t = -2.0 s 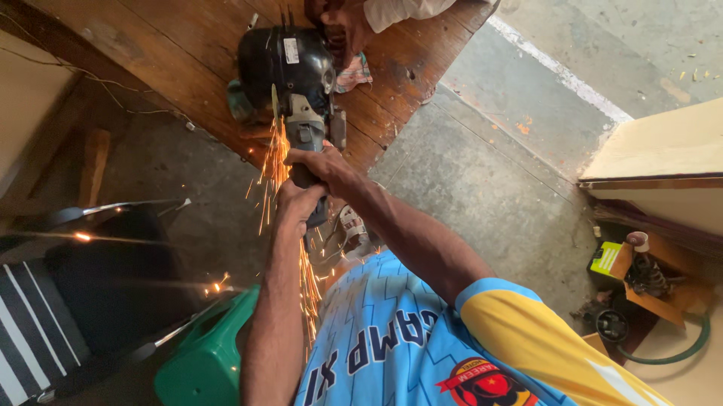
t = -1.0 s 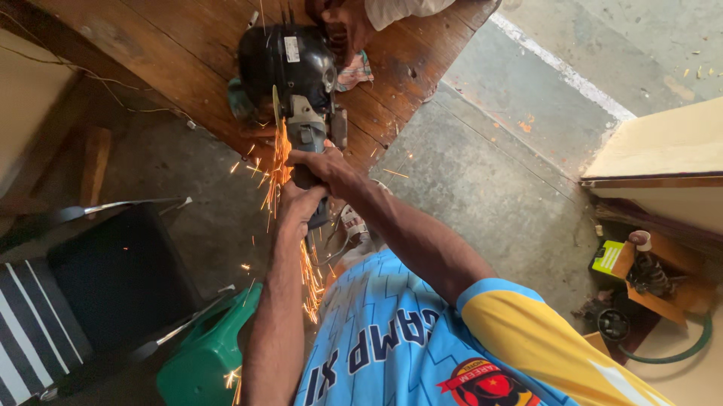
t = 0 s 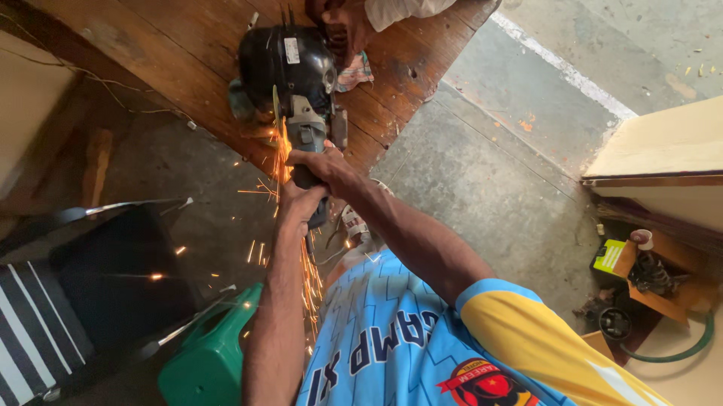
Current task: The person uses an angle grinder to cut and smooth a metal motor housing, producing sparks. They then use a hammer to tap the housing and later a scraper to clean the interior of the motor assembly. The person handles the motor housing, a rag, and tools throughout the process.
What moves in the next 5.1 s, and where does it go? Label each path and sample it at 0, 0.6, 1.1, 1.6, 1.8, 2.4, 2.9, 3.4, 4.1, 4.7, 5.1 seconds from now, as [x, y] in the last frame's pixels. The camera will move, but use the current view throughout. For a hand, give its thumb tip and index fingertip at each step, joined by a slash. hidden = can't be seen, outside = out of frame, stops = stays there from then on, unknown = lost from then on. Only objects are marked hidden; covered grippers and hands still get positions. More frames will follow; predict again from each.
angle grinder: [306, 141] [307, 143] [308, 144] [307, 144] [307, 143] [308, 146] [307, 145] [308, 146] [309, 146] [311, 164] [291, 209]
left hand: [332, 186]/[324, 178] [333, 186]/[323, 175] [332, 189]/[319, 174] [331, 189]/[320, 175] [331, 188]/[324, 180] [332, 191]/[324, 179] [332, 189]/[325, 181] [333, 189]/[325, 179] [333, 188]/[321, 172] [334, 215]/[331, 206] [333, 251]/[307, 238]
right hand: [302, 185]/[284, 158] [289, 160]/[302, 159] [292, 162]/[302, 163] [291, 162]/[300, 165] [291, 162]/[298, 167] [294, 164]/[303, 165] [292, 163]/[301, 165] [292, 165]/[301, 165] [290, 162]/[299, 164] [299, 191]/[307, 191] [284, 240]/[289, 230]

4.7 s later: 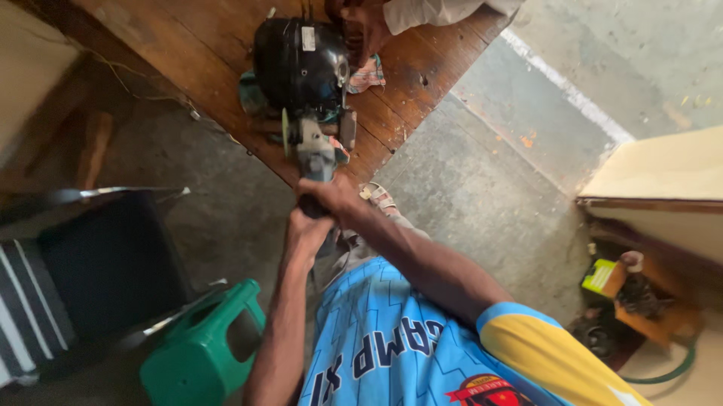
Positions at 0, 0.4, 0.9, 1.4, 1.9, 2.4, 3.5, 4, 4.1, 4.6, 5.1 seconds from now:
angle grinder: [315, 164] [280, 210] [295, 235] [291, 229] [261, 246] [269, 300] [168, 340] [92, 242] [77, 202] outside [159, 3]
left hand: [335, 215]/[331, 207] [331, 252]/[306, 237] [349, 265]/[327, 257] [343, 262]/[320, 251] [312, 268]/[299, 262] [328, 312]/[313, 313] [245, 334]/[222, 321] [189, 261]/[178, 252] [177, 236]/[164, 231] [123, 94]/[88, 56] [171, 68]/[165, 37]
right hand: [302, 189]/[308, 190] [283, 237]/[288, 228] [302, 260]/[306, 253] [297, 255]/[304, 245] [380, 222]/[372, 231] [352, 195]/[352, 196] [231, 297]/[230, 300] [345, 230]/[347, 224] [340, 221]/[339, 216] [312, 201]/[316, 198] [260, 275]/[265, 274]

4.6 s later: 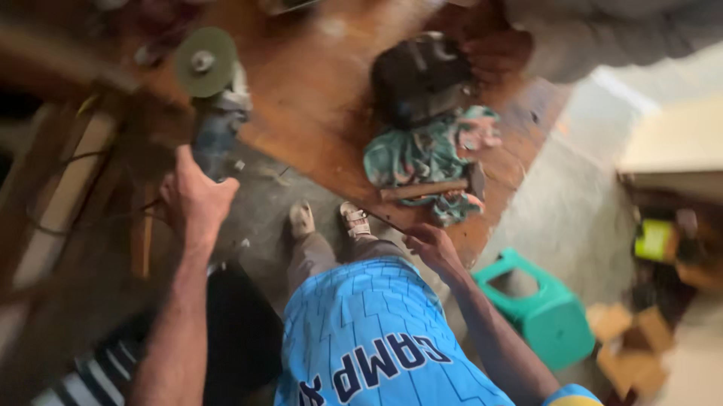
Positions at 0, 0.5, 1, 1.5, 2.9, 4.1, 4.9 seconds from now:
angle grinder: [217, 116] [257, 86] [258, 66] [252, 66] [241, 63] stops
left hand: [232, 184]/[192, 154] [244, 137]/[233, 107] [244, 111]/[231, 73] [234, 108]/[213, 73] [223, 223]/[189, 215] [348, 124]/[355, 133] [336, 134]/[344, 142]
right hand: [409, 240]/[407, 235] [374, 321]/[373, 318] [360, 327]/[363, 326] [366, 310]/[369, 308] [498, 158]/[490, 143] [485, 87]/[492, 100] [458, 87]/[473, 102]

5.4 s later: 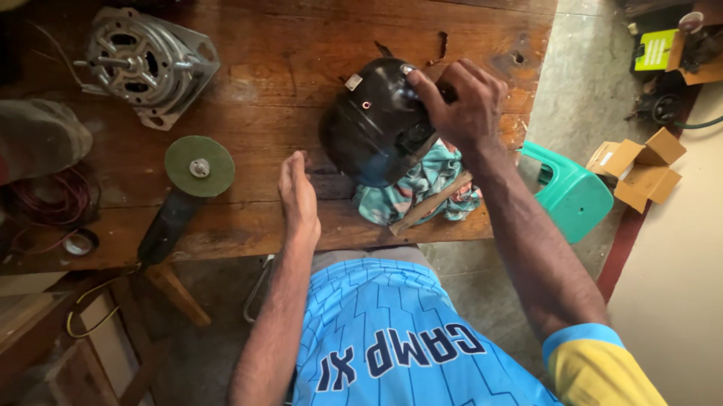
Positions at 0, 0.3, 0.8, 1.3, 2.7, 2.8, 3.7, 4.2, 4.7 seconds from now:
black metal motor housing: [378, 122] [380, 123] [381, 133] [380, 123] [466, 83] [463, 82] [475, 71] [450, 51] [429, 43]
wooden-handled hammer: [435, 201] [435, 201] [435, 201] [435, 201] [435, 201] [435, 201] [479, 200] [586, 183] [613, 168]
left hand: [296, 156]/[305, 152] [308, 151]/[314, 144] [369, 197]/[324, 120] [370, 193]/[325, 116] [506, 124]/[475, 18] [505, 109]/[463, 10] [352, 174]/[336, 160] [495, 78]/[435, 38] [487, 56]/[427, 10]
right hand: [413, 76]/[439, 89] [415, 74]/[443, 87] [416, 82]/[444, 98] [423, 69]/[449, 91] [530, 130]/[513, 134] [452, 173]/[443, 171] [463, 195]/[456, 197] [541, 196]/[551, 181] [559, 182]/[565, 160]

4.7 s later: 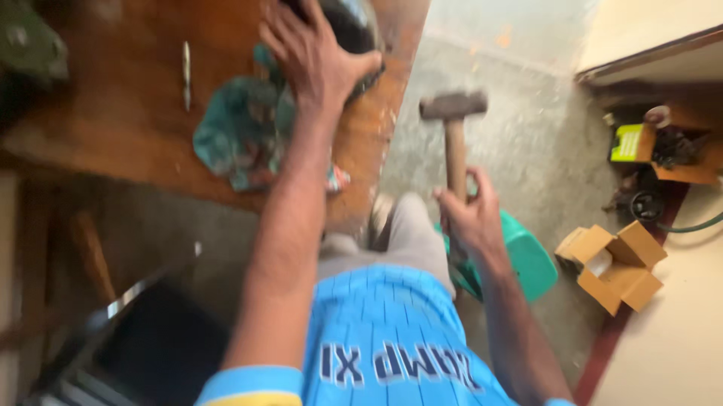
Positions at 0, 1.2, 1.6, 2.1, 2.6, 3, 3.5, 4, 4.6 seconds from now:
black metal motor housing: [339, 39] [297, 75] [297, 77] [301, 78] [298, 85] [286, 92] [263, 101] [235, 112] [261, 110]
wooden-handled hammer: [455, 158] [415, 36] [435, 5] outside [386, 31] [409, 0] [453, 52] [468, 93] [436, 84]
left hand: [377, 51]/outside [323, 124]/[246, 28] [317, 129]/[243, 28] [326, 130]/[253, 24] [318, 135]/[249, 31] [303, 146]/[231, 40] [283, 148]/[188, 64] [249, 144]/[162, 83] [282, 153]/[180, 116]
right hand: [436, 192]/[452, 174] [392, 101]/[394, 96] [403, 71]/[406, 64] [397, 62]/[396, 47] [383, 96]/[375, 85] [382, 63]/[384, 54] [434, 105]/[434, 100] [457, 131]/[454, 126] [446, 120]/[442, 111]

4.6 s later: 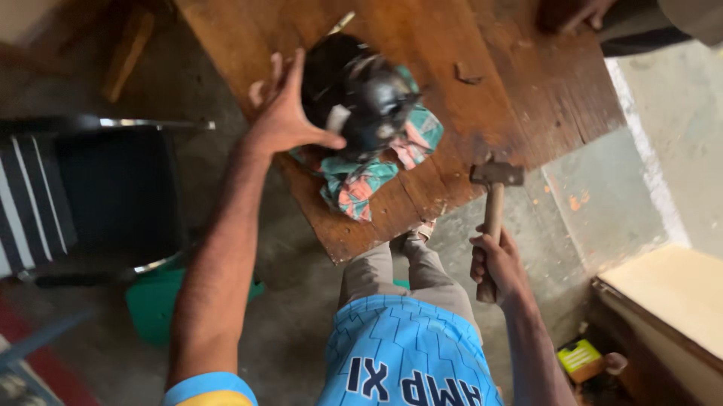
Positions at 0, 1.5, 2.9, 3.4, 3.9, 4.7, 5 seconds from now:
black metal motor housing: [356, 96] [393, 89] [413, 79] [417, 77] [409, 68] [400, 57] [399, 73]
wooden-handled hammer: [494, 214] [513, 181] [484, 179] stops
green and orange patterned rag: [364, 167] [364, 167] [364, 167] [364, 167] [364, 167] [360, 139] [343, 134]
left hand: [340, 149]/[293, 49] [386, 148]/[343, 56] [383, 46]/[377, 32] unknown
right hand: [475, 240]/[479, 230] [503, 203]/[532, 206] [430, 148]/[442, 150] [437, 120]/[450, 124] [487, 67]/[488, 66] [460, 83]/[472, 98] [433, 125]/[446, 138]

